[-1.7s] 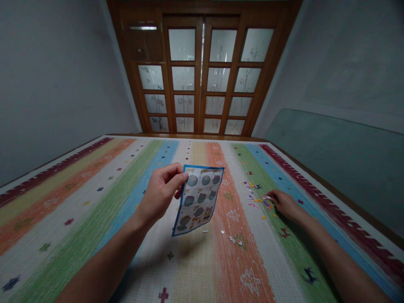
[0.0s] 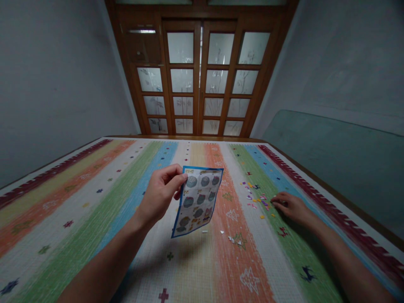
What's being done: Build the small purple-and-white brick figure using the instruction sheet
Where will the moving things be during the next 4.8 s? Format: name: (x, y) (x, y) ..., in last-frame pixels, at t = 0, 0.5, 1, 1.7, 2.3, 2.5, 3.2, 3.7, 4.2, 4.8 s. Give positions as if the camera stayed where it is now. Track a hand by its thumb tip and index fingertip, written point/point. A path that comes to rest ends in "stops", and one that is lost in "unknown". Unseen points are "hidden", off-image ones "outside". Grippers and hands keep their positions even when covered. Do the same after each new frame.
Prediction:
blue-bordered instruction sheet: (198, 200) (197, 200) (192, 195) (141, 240) (161, 224) (171, 215) (198, 209) (190, 208) (194, 214) (180, 201)
flat white rectangular brick: (274, 204) hidden hidden hidden (242, 227) stops
left hand: (189, 177)/(180, 187) (187, 175)/(178, 187) (179, 171)/(171, 181) (142, 215)/(129, 224) (158, 203)/(150, 209) (165, 196)/(158, 203) (187, 188)/(183, 198) (176, 190)/(171, 204) (177, 193)/(171, 207) (167, 185)/(162, 197)
right hand: (273, 203)/(270, 205) (273, 204)/(274, 211) (274, 193)/(273, 195) (239, 226)/(240, 232) (245, 223)/(241, 227) (245, 223)/(241, 227) (210, 201)/(211, 211) (204, 219)/(199, 221) (227, 217)/(226, 222) (250, 220)/(246, 222)

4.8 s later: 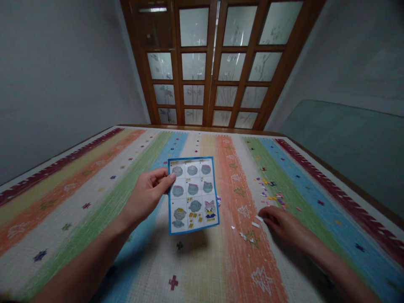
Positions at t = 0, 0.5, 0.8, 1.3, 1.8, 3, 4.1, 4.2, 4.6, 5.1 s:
blue-bordered instruction sheet: (193, 194) (187, 191) (198, 190) (207, 196) (209, 198) (181, 196) (198, 203) (199, 203) (201, 206) (184, 180)
thin white brick: (215, 225) (215, 225) (215, 225) (215, 225) (215, 225) (215, 225) hidden hidden hidden (218, 198)
small white brick: (259, 218) (257, 215) (249, 197) hidden hidden (232, 197) (230, 198) (230, 198) (230, 198) hidden
left hand: (179, 177)/(173, 188) (175, 174)/(170, 185) (183, 172)/(177, 184) (190, 174)/(186, 188) (191, 175)/(188, 189) (176, 180)/(170, 187) (185, 182)/(179, 195) (185, 182)/(179, 196) (187, 183)/(181, 198) (169, 164)/(169, 173)
right hand: (264, 218)/(259, 219) (258, 216)/(253, 216) (250, 199)/(249, 203) (225, 188)/(223, 191) (221, 189)/(216, 190) (232, 199)/(232, 202) (215, 226)/(206, 227) (215, 228)/(206, 227) unknown

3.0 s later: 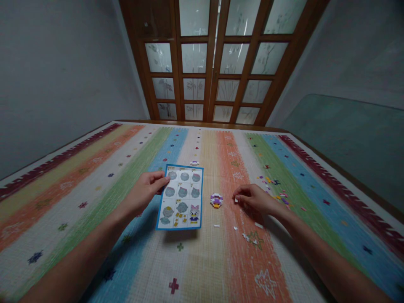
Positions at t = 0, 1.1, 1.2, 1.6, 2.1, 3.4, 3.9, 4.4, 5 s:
blue-bordered instruction sheet: (181, 197) (198, 206) (200, 207) (202, 210) (184, 181) (185, 183) (186, 183) (184, 209) (185, 209)
thin white brick: (217, 226) hidden hidden hidden (219, 197) (216, 196) stops
left hand: (175, 181)/(169, 187) (184, 183)/(179, 197) (185, 184)/(178, 199) (187, 186)/(181, 201) (168, 165)/(167, 174) (169, 166)/(167, 176) (171, 166)/(168, 177) (179, 190)/(172, 196) (218, 205)/(216, 199)
right hand: (234, 199)/(234, 201) (217, 228)/(207, 228) (216, 229)/(207, 228) unknown

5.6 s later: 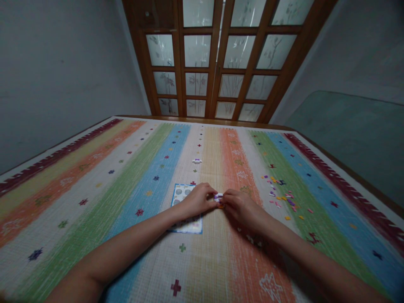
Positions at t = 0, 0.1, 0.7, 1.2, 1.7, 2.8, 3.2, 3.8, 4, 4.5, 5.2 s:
thin white brick: (220, 194) (219, 195) (220, 194) (221, 195) (220, 195) (222, 196) (232, 192) hidden hidden hidden hidden
right hand: (225, 202)/(219, 208) (224, 202)/(219, 208) (225, 202)/(217, 205) (224, 202)/(218, 204) (225, 200)/(221, 203) (227, 199)/(223, 201) (235, 193)/(231, 195) (228, 203)/(221, 194) (223, 205)/(217, 201) stops

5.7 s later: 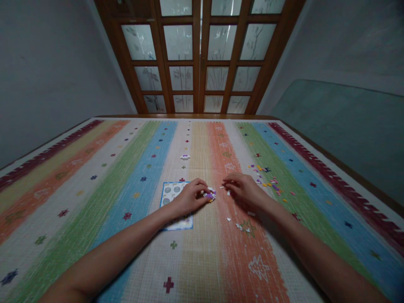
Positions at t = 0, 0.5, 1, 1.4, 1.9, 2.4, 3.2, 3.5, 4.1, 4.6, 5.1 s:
thin white brick: (222, 187) (212, 191) (209, 188) stops
right hand: (225, 185)/(221, 185) (217, 192)/(215, 195) (212, 196)/(210, 199) (212, 197)/(207, 198) (212, 199)/(206, 200) (212, 197)/(206, 198) (212, 196)/(206, 197) (213, 196)/(207, 197) (214, 197)/(205, 196) (214, 200)/(204, 196) (213, 199)/(206, 201)

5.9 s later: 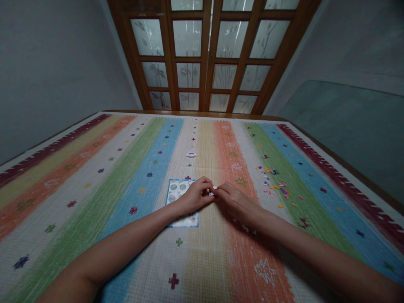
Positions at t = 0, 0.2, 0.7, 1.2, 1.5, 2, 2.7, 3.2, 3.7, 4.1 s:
blue-bordered instruction sheet: (183, 203) (183, 203) (183, 203) (183, 203) (183, 203) (183, 203) (183, 203) (181, 203) (198, 202) (210, 201)
left hand: (216, 198)/(214, 197) (214, 197)/(214, 197) (213, 197)/(213, 197) (217, 198)/(215, 196) (217, 197)/(216, 196) (217, 201)/(217, 195) (219, 200)/(218, 196) (190, 191)/(188, 178) (190, 185)/(186, 186) (197, 172)/(194, 168)
right hand: (221, 198)/(209, 195) (219, 197)/(210, 195) (217, 197)/(212, 201) (224, 198)/(214, 196) (223, 198)/(215, 199) (224, 200)/(219, 186) (216, 199)/(210, 193) (219, 200)/(214, 184) (216, 196)/(213, 194) (222, 198)/(225, 208)

